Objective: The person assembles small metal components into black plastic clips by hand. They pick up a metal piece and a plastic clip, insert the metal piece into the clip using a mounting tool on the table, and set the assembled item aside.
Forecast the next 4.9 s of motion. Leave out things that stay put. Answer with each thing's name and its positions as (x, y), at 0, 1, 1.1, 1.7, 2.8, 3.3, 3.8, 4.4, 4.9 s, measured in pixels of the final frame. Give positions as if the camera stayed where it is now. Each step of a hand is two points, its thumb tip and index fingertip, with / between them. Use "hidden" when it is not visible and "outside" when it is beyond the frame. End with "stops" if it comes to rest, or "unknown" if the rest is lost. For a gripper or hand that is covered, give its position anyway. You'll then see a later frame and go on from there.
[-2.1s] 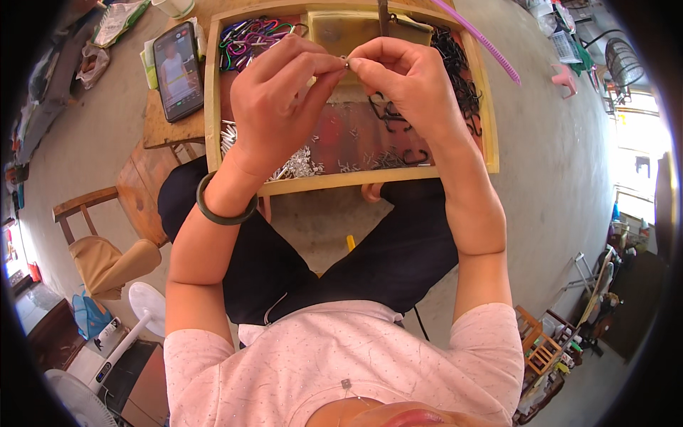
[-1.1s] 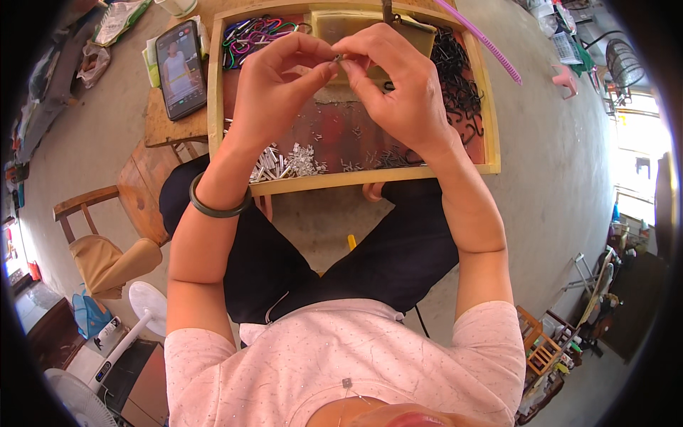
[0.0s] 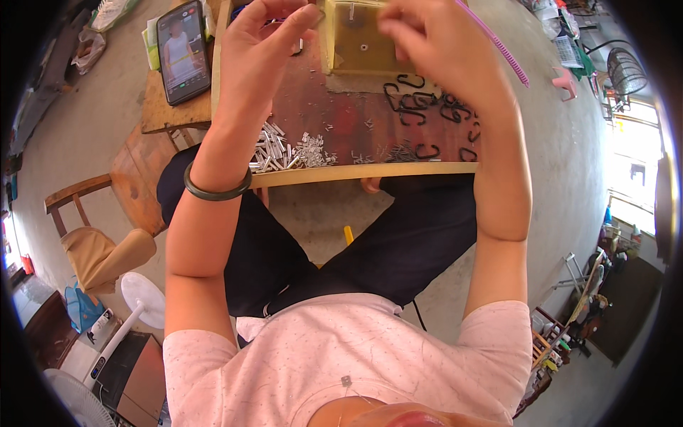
black C-shaped clip: (391, 96) (368, 57) (368, 54) (365, 4) (376, 28) (378, 33) (498, 167) (451, 196) hidden
left hand: (306, 12)/(303, 9) (358, 52)/(352, 60) (358, 49)/(352, 57) (351, 16)/(350, 23) (358, 30)/(355, 38) (368, 59)/(365, 44) (305, 16)/(312, 12) (283, 16)/(287, 15) (315, 27)/(318, 28)
right hand: (387, 34)/(394, 40) (390, 50)/(382, 34) (387, 46)/(379, 27) (364, 27)/outside (392, 23)/(383, 10) (393, 35)/(381, 20) (504, 176)/(502, 173) (456, 196)/(456, 197) (509, 160)/(508, 153)

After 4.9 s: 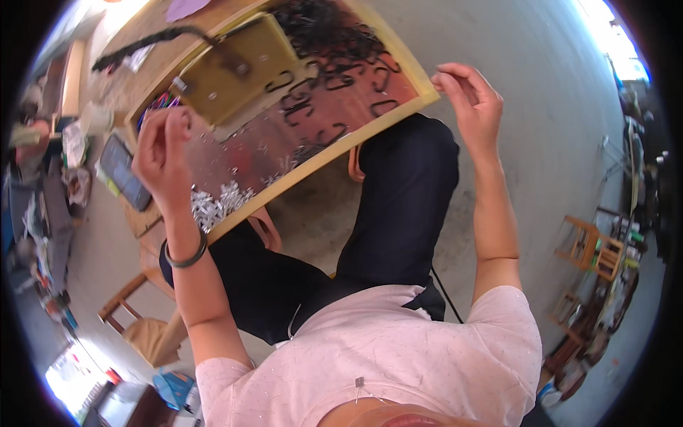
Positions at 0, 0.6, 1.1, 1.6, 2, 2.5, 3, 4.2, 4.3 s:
black C-shaped clip: hidden (301, 93) (264, 72) (185, 99) (178, 106) (178, 120) (192, 84) (191, 70) (191, 70)
left hand: (169, 117)/(174, 113) (178, 116)/(180, 116) (200, 108)/(205, 112) (168, 110)/(189, 112) (166, 109)/(181, 109) (178, 119)/(195, 119) (180, 92)/(192, 95) (195, 77)/(189, 90) (194, 77)/(190, 92)
right hand: (437, 79)/(432, 72) (310, 83)/(308, 79) (273, 69)/(260, 63) (204, 89)/(187, 91) (197, 87)/(165, 73) (188, 95)/(159, 81) (205, 92)/(173, 65) (206, 78)/(176, 56) (207, 78)/(177, 55)

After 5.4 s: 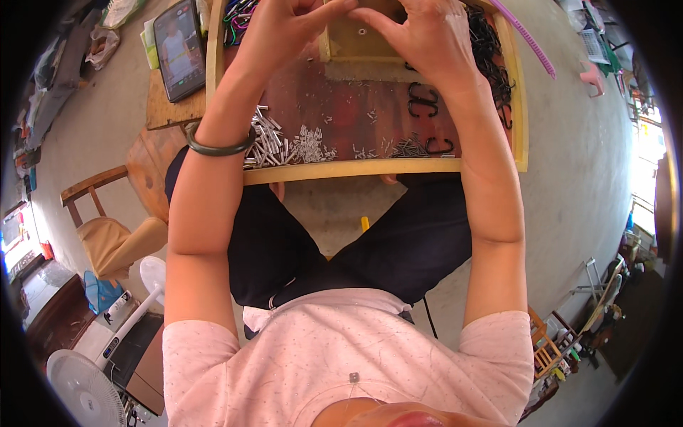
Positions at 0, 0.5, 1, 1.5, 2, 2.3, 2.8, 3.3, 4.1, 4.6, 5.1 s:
black C-shaped clip: hidden hidden hidden hidden hidden hidden (351, 6) (343, 2) (344, 2) (349, 0) (310, 1)
left hand: (347, 8)/(319, 26) (352, 12)/(325, 18) (326, 3)/outside (333, 6)/outside (335, 4)/outside (330, 5)/outside (329, 1)/outside (336, 4)/outside (336, 3)/outside (338, 4)/outside outside
right hand: (364, 7)/outside outside outside outside (371, 40)/(361, 14) (347, 118)/(344, 112) (338, 101)/(332, 94) outside outside outside outside

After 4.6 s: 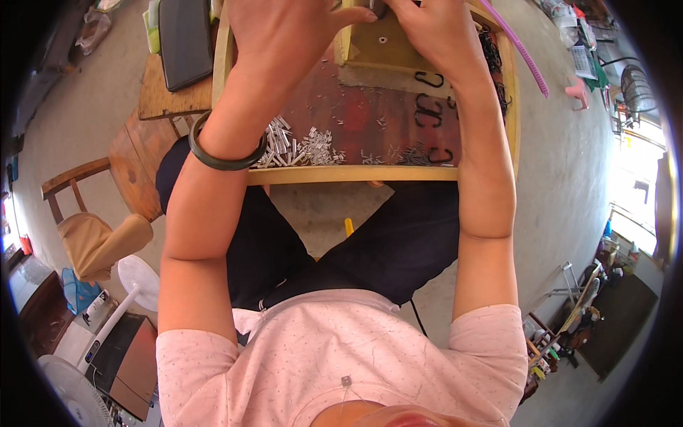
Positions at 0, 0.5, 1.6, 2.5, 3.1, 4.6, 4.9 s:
black C-shaped clip: (377, 7) (336, 3) stops
black C-shaped clip: (428, 104) (428, 104) (424, 105) (536, 157) (458, 201) hidden hidden
left hand: (360, 8)/outside (348, 1)/outside (372, 48)/(364, 31) (355, 52)/(360, 47) (328, 34)/(332, 34) outside outside
right hand: outside outside (436, 110)/(439, 102) (533, 167)/(532, 161) (459, 200)/(458, 201) (351, 127)/(346, 124) (304, 125)/(297, 122)

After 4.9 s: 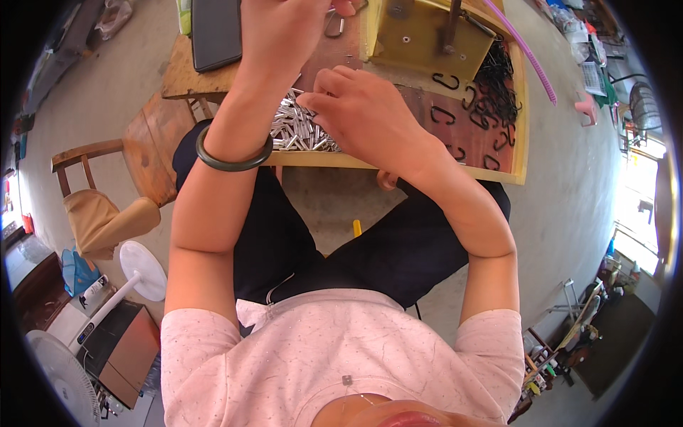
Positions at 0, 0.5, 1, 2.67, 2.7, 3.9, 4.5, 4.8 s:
left hand: outside outside outside (405, 54)/(406, 45) (406, 55)/(407, 46) (406, 52)/(406, 50) (407, 49)/(409, 49) (411, 65)/(410, 62)
right hand: (327, 114)/(320, 110) (334, 111)/(325, 104) (353, 104)/(353, 101) (420, 95)/(423, 89) (420, 95)/(423, 88) (444, 91)/(444, 86) (433, 109)/(436, 107) (431, 98)/(434, 96)

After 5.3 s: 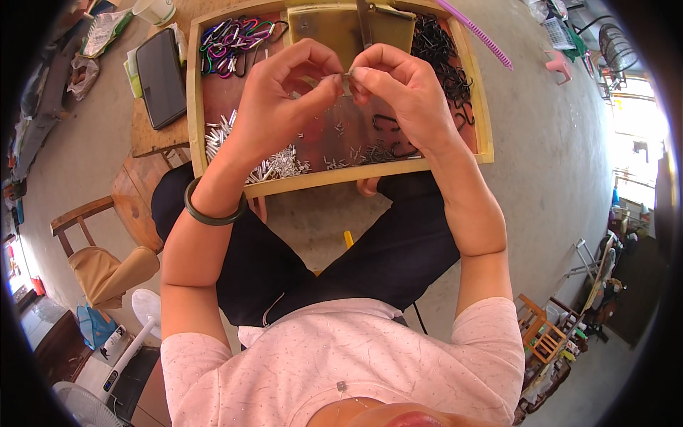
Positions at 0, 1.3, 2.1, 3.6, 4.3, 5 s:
black C-shaped clip: (385, 122) (385, 122) (385, 122) (381, 121) (305, 46) (310, 42)
small silver metal tube: (345, 78) (344, 74) (327, 61) (304, 18) stops
left hand: (336, 79)/(334, 71) (326, 75)/(331, 68) (325, 70)/(321, 57) (282, 25)/(286, 22) (286, 34)/(295, 63) (296, 45)/(296, 63)
right hand: (355, 73)/(349, 78) (348, 73)/(346, 79) (337, 59)/(331, 50) (394, 120)/(397, 114) (326, 48)/(327, 36) (338, 53)/(327, 15)

